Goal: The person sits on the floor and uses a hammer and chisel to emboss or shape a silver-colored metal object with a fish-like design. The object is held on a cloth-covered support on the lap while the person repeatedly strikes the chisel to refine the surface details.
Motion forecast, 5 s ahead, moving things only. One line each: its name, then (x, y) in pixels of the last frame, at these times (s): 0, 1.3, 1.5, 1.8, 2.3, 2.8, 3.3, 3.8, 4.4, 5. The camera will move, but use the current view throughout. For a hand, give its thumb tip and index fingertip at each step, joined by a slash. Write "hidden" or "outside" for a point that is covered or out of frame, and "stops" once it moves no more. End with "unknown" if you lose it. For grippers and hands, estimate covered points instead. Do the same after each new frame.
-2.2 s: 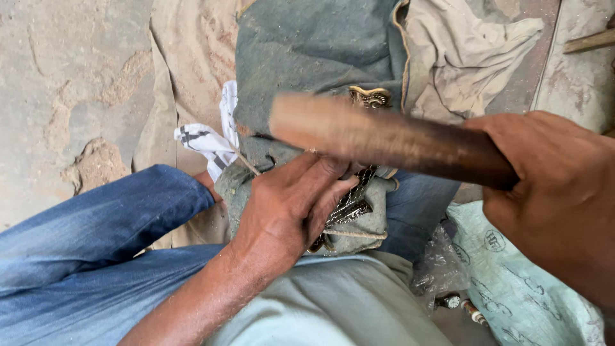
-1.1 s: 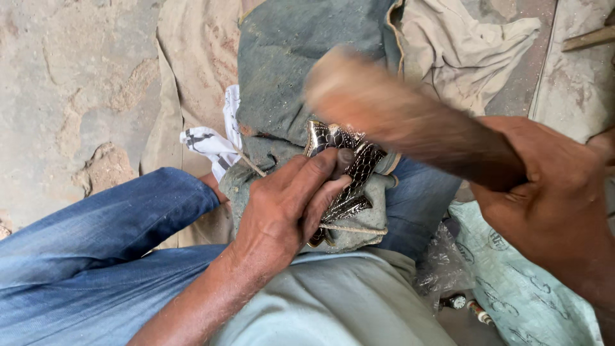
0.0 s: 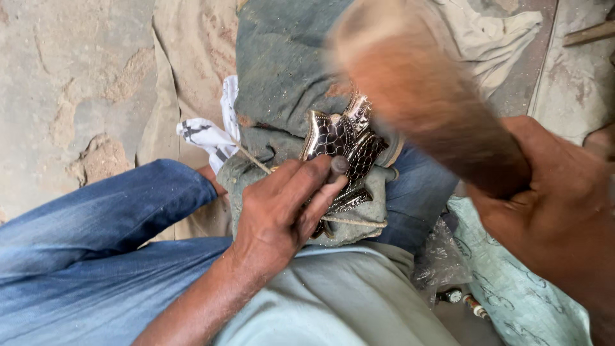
wooden mallet stick: (437, 106) (412, 129) (412, 119) (365, 163) (485, 98) (535, 128) (450, 34) (432, 95) (465, 62) (498, 58)
dark metal chisel: (337, 168) (341, 174) (341, 178) (301, 172) (218, 160) (303, 114) (310, 124) (306, 127) (313, 131) (303, 125)
left hand: (338, 188)/(329, 167) (336, 194)/(331, 175) (335, 199)/(328, 179) (333, 199)/(327, 182) (256, 157)/(231, 146) (314, 146)/(304, 115) (316, 156)/(308, 114) (315, 153)/(305, 115) (319, 160)/(310, 117) (316, 157)/(306, 120)
right hand: (467, 182)/(464, 137) (475, 179)/(481, 147) (469, 177)/(469, 132) (458, 184)/(441, 142) (432, 186)/(443, 162) (455, 186)/(476, 162) (510, 113)/(501, 79) (505, 132)/(484, 100) (486, 135)/(487, 95) (486, 141)/(477, 101)

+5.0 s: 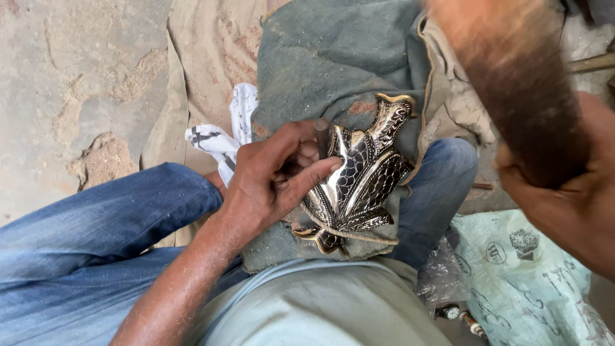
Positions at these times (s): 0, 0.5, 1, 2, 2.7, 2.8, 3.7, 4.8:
wooden mallet stick: (519, 86) (445, 146) (463, 110) (450, 129) (554, 79) (459, 143) (456, 125) (600, 167)
dark metal chisel: (322, 139) (329, 158) (332, 158) (336, 155) (342, 165) stops
left hand: (333, 172)/(324, 134) (341, 176)/(321, 161) (337, 182)/(326, 154) (341, 182)/(333, 147) (346, 192)/(339, 156) (349, 189)/(339, 163) (350, 192)/(345, 154) (350, 194)/(338, 157)
right hand: (502, 166)/(496, 127) (520, 171)/(507, 136) (520, 170)/(516, 127) (542, 163)/(528, 128) (559, 174)/(549, 135) (544, 168)/(535, 144) (532, 164)/(525, 139) (554, 143)/(580, 132)

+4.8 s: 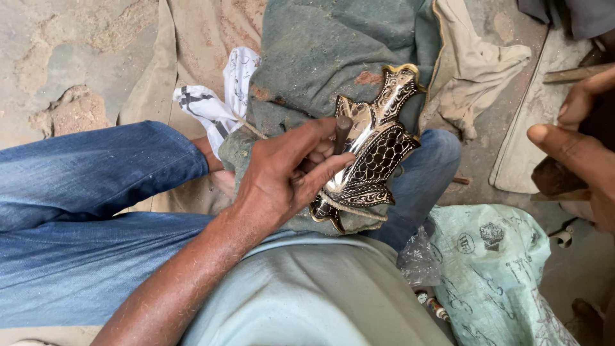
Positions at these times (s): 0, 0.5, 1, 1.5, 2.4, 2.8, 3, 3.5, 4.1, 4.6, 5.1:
wooden mallet stick: (581, 154) (585, 142) (475, 121) (597, 125) (486, 157) (388, 223) stops
dark metal chisel: (341, 136) (350, 143) (352, 148) (346, 152) (269, 110) (299, 144) hidden hidden hidden (319, 237) (282, 237)
engraved silver metal ornament: (365, 152) (365, 152) (365, 152) (365, 152) (365, 152) (360, 152) (354, 154) (348, 156) (371, 118) (372, 133) (361, 138)
thin rope loop: (329, 201) (329, 201) (329, 201) (329, 201) (329, 201) (329, 201) (329, 201) (329, 201) (313, 154) (337, 168) (327, 179)
left hand: (348, 166)/(340, 127) (353, 170)/(345, 134) (354, 174)/(348, 141) (353, 179)/(344, 140) (295, 127)/(280, 105) (316, 154)/(304, 131) (315, 168)/(303, 143) (293, 173)/(291, 157) (334, 212)/(361, 191) (323, 224)/(345, 195) (282, 232)/(308, 203)
right hand: (536, 136)/(560, 127) (542, 142)/(552, 129) (537, 153)/(550, 138) (539, 154)/(555, 150) (449, 199)/(475, 178) (401, 208)/(404, 186) (383, 180)/(386, 159) (377, 178)/(378, 161) (407, 157)/(398, 136) (382, 191)/(397, 165) (405, 192)/(427, 170)

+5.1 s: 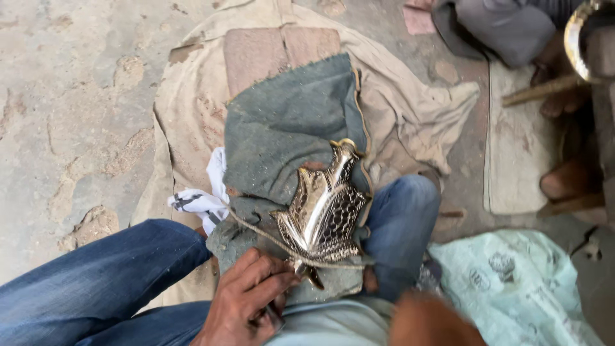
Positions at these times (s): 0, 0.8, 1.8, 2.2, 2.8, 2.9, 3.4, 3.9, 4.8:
wooden mallet stick: (370, 279) hidden hidden hidden (367, 280) (369, 276) (417, 238) (522, 129) (438, 161)
dark metal chisel: (273, 315) hidden hidden hidden hidden (273, 215) (332, 161) (347, 165) (347, 166)
engraved silver metal ornament: (322, 211) (322, 211) (320, 215) (302, 230) (308, 228) stops
thin rope loop: (293, 254) (293, 254) (314, 219) (295, 244) stops
left hand: (274, 309)/(291, 278) (269, 266)/(283, 227) (288, 226)/(274, 203) (250, 243)/(247, 222) (252, 231)/(257, 212) (279, 224)/(281, 203) (336, 190)/(336, 153) (346, 190)/(345, 150) (347, 185)/(346, 151)
right hand: (373, 252)/(385, 230) (414, 144)/(450, 109) (338, 261)/(347, 244) (337, 288)/(336, 283) (336, 210)/(333, 190) (338, 208)/(338, 184) (403, 243)/(403, 223) (475, 194)/(487, 185) (478, 188)/(457, 160)

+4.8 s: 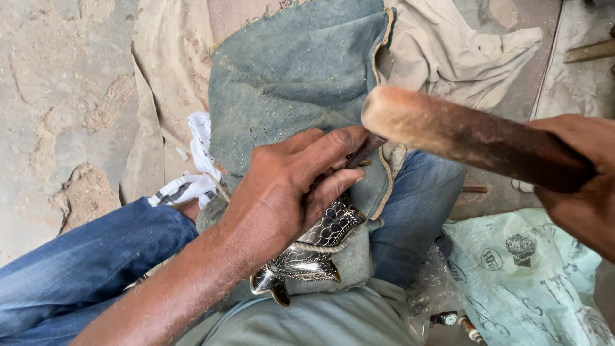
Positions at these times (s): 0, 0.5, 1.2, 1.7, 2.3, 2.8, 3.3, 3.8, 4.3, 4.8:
wooden mallet stick: (479, 139) (484, 129) (464, 140) (432, 128) (483, 84) (557, 153) outside outside (578, 103) (552, 125)
dark metal chisel: (363, 152) (364, 147) (363, 152) (362, 152) (367, 146) (370, 146) (374, 141) stops
left hand: (360, 176)/(363, 131) (361, 180)/(366, 129) (358, 180)/(365, 137) (359, 182)/(365, 137) (360, 183)/(372, 136) (363, 180)/(375, 134) (365, 174)/(374, 131) (361, 172)/(371, 127) (360, 173)/(366, 128) (360, 173)/(373, 122)
right hand: (523, 177)/(503, 141) (526, 182)/(518, 158) (515, 182)/(496, 151) (482, 171)/(470, 130) (465, 153)/(483, 122) (533, 203)/(526, 152) (544, 173)/(570, 128) (544, 164)/(565, 115) (549, 183)/(538, 144) (547, 198)/(552, 167)

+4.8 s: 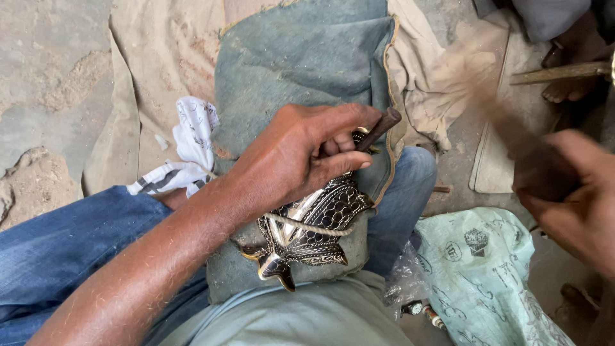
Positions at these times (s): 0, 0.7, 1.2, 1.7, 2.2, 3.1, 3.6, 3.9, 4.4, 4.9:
wooden mallet stick: (514, 130) (511, 102) (491, 100) (465, 137) (577, 169) (495, 122) (550, 96) (517, 102) (533, 115) (564, 35)
dark metal chisel: (378, 131) (382, 138) (384, 140) (383, 142) (361, 106) (378, 119) (380, 120) (379, 121) (380, 122) (357, 94)
left hand: (368, 161)/(381, 114) (370, 170)/(383, 124) (371, 172)/(390, 122) (371, 171)/(387, 128) (359, 143)/(365, 101) (368, 153)/(379, 108) (371, 153)/(382, 106) (369, 156)/(382, 108) (367, 155)/(382, 108) (361, 130)/(363, 89)
right hand: (509, 192)/(514, 165) (489, 183)/(501, 154) (481, 179)/(496, 152) (499, 195)/(501, 168) (540, 150)/(577, 109) (521, 171)/(533, 149) (551, 165)/(545, 128) (584, 145)/(545, 128) (578, 154)/(553, 144) (554, 131)/(578, 119)

